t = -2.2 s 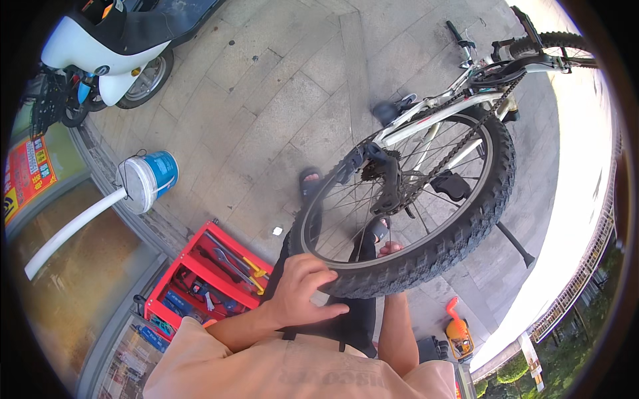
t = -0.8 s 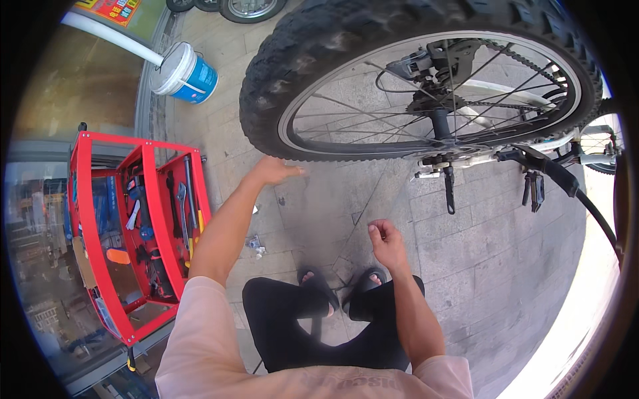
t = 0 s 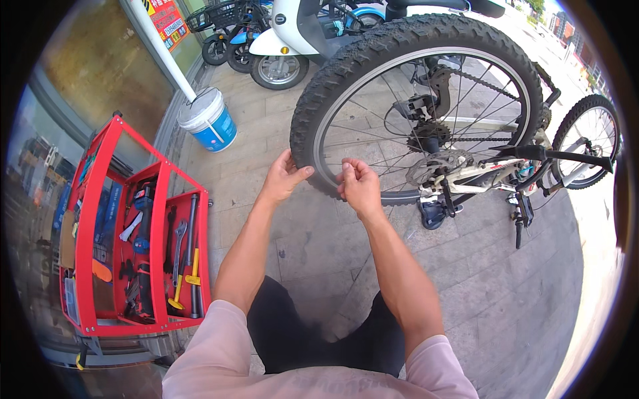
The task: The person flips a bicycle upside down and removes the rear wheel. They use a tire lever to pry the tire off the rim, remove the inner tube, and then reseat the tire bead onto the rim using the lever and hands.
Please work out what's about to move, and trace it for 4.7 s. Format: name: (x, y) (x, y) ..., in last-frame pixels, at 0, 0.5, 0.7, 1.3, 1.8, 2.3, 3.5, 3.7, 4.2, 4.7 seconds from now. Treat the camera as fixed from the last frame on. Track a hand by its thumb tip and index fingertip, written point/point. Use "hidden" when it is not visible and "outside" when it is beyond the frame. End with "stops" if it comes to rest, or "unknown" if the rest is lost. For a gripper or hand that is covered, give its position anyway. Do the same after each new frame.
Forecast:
bicycle rear wheel with knobby tire: (419, 115) (401, 132) (401, 132) (401, 132) (401, 132) (420, 123) (417, 118) stops
blue-handled valve screwdriver: hidden hidden hidden hidden (74, 294) (367, 183) (349, 156) stops
left hand: (310, 168)/(304, 149) (299, 177)/(276, 146) (226, 231)/(221, 222) (229, 328)/(235, 325) (222, 326)/(223, 316) (310, 172)/(307, 144) (304, 168)/(309, 147) stops
right hand: (344, 162)/(342, 160) (343, 158)/(338, 163) (265, 215)/(265, 215) (93, 303)/(95, 298) (81, 290)/(77, 283) (363, 185)/(367, 176) (354, 151)/(357, 151) stops

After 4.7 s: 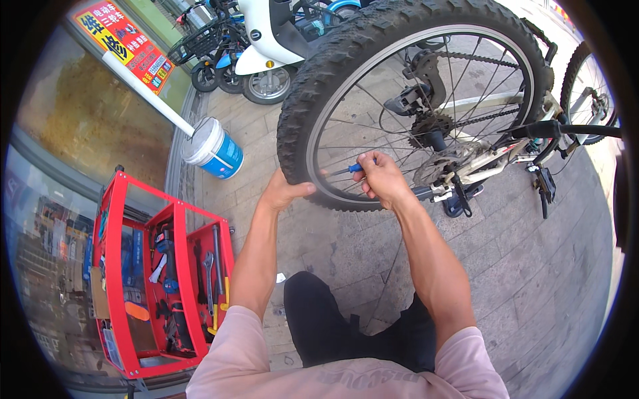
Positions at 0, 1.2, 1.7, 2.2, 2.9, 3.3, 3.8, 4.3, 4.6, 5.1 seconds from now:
right hand: (360, 158)/(358, 161) (365, 174)/(359, 164) (373, 170)/(364, 162) (374, 171)/(366, 163) (369, 173)/(369, 167) (372, 168)/(367, 163) (376, 170)/(368, 162) (371, 169)/(367, 161) (370, 170)/(369, 162) (367, 173)/(362, 163)

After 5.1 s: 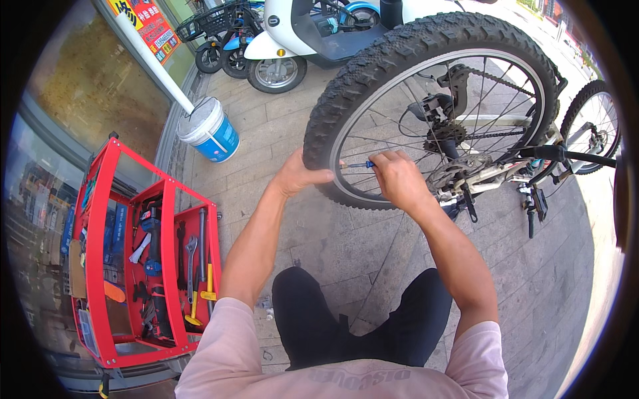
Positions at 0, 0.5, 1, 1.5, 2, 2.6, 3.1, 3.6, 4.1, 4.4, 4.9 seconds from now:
bicycle rear wheel with knobby tire: (433, 118) (433, 117) (433, 116) (431, 117) (430, 117) (432, 118) (429, 117) (433, 149) stops
blue-handled valve screwdriver: (368, 165) (369, 166) (366, 163) (362, 163) (362, 163) (359, 167) (368, 200) (286, 257) (273, 281) stops
left hand: (332, 177)/(337, 151) (332, 177)/(336, 152) (331, 177)/(336, 150) (331, 176)/(335, 151) (332, 177)/(335, 152) (331, 177)/(335, 156) (327, 173)/(321, 148) (290, 257)/(295, 258) (270, 288)/(273, 290) (261, 287)/(263, 288) (291, 239)/(290, 230)
right hand: (378, 171)/(375, 160) (374, 170)/(370, 157) (370, 168)/(364, 158) (365, 165)/(360, 158) (366, 166)/(363, 159) (358, 170)/(354, 163) (369, 204)/(368, 200) (297, 262)/(296, 254) (342, 296)/(342, 288) (351, 286)/(352, 279) (358, 251)/(358, 243)

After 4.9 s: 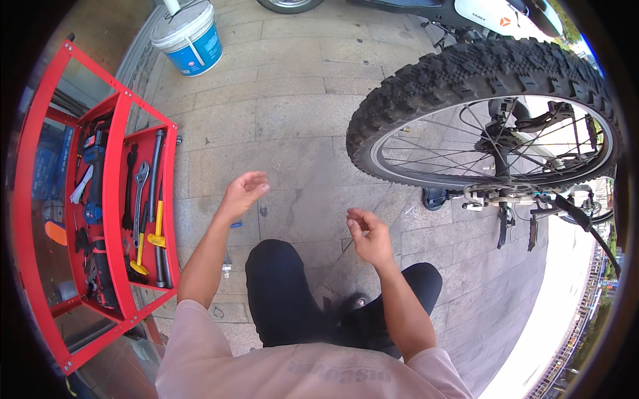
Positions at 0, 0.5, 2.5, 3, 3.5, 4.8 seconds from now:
bicycle rear wheel with knobby tire: (484, 128) (485, 115) hidden hidden (470, 145) (487, 120)
left hand: (268, 189)/(266, 176) (359, 139)/(360, 108) (95, 255)/(92, 251) (99, 252)/(97, 244) (72, 205)/(67, 203) (514, 68)/(512, 42)
right hand: (351, 223)/(352, 213) (389, 198)/(389, 187) unknown

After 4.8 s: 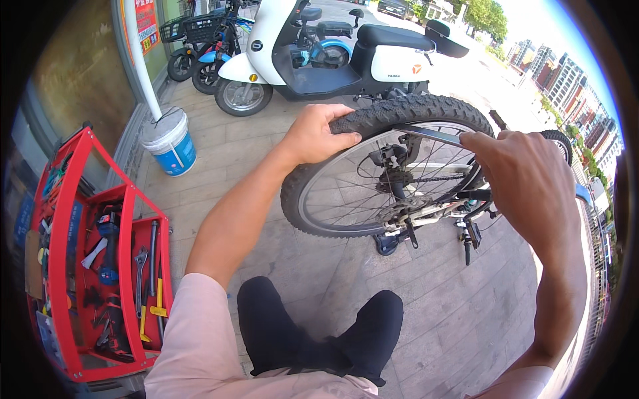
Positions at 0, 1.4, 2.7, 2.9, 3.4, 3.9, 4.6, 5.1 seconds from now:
bicycle rear wheel with knobby tire: (387, 170) (400, 172) (396, 176) (397, 174) stops
flat metal tire lever: (489, 150) (419, 178) (391, 193) (388, 200) (392, 208) (357, 218) (370, 218) (371, 218)
left hand: (357, 138)/(359, 120) (356, 148)/(350, 121) (363, 149)/(353, 121) (350, 151)/(341, 125) (330, 157)/(318, 134) (317, 164)/(306, 146) (310, 172)/(301, 158) (311, 187)/(301, 167)
right hand: (490, 150)/(480, 143) (416, 184)/(421, 155) (384, 165)/(395, 153) (375, 158)/(372, 155) (373, 148)/(363, 171) (356, 149)/(341, 166) (375, 143)/(355, 159) (375, 150)/(362, 158)

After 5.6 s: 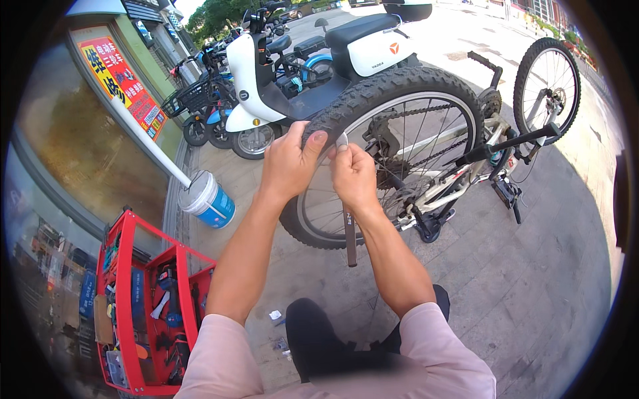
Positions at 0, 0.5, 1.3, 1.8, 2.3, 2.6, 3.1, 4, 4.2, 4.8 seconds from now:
bicycle rear wheel with knobby tire: (381, 160) (393, 163) (372, 178) (369, 182) (356, 187) (349, 190) (346, 192) (362, 189) (368, 184) (390, 169)
flat metal tire lever: (348, 207) (403, 240) (375, 214) (389, 190) (480, 135) (458, 106) (459, 163) (395, 191) (383, 190) (343, 206)
left hand: (325, 133)/(308, 125) (302, 171)/(293, 159) (324, 176)/(312, 155) (326, 188)/(310, 156) (331, 176)/(320, 152) (330, 177)/(320, 155) (329, 177)/(316, 154) (332, 170)/(318, 151) (328, 175)/(314, 154) (319, 179)/(298, 152)
right hand: (339, 144)/(329, 158) (383, 188)/(372, 198) (348, 187)/(353, 191) (347, 175)/(362, 188) (395, 153)/(402, 135) (386, 138)/(394, 142) (372, 156)/(382, 154) (368, 176)/(381, 168) (370, 171)/(375, 183) (330, 176)/(334, 187)

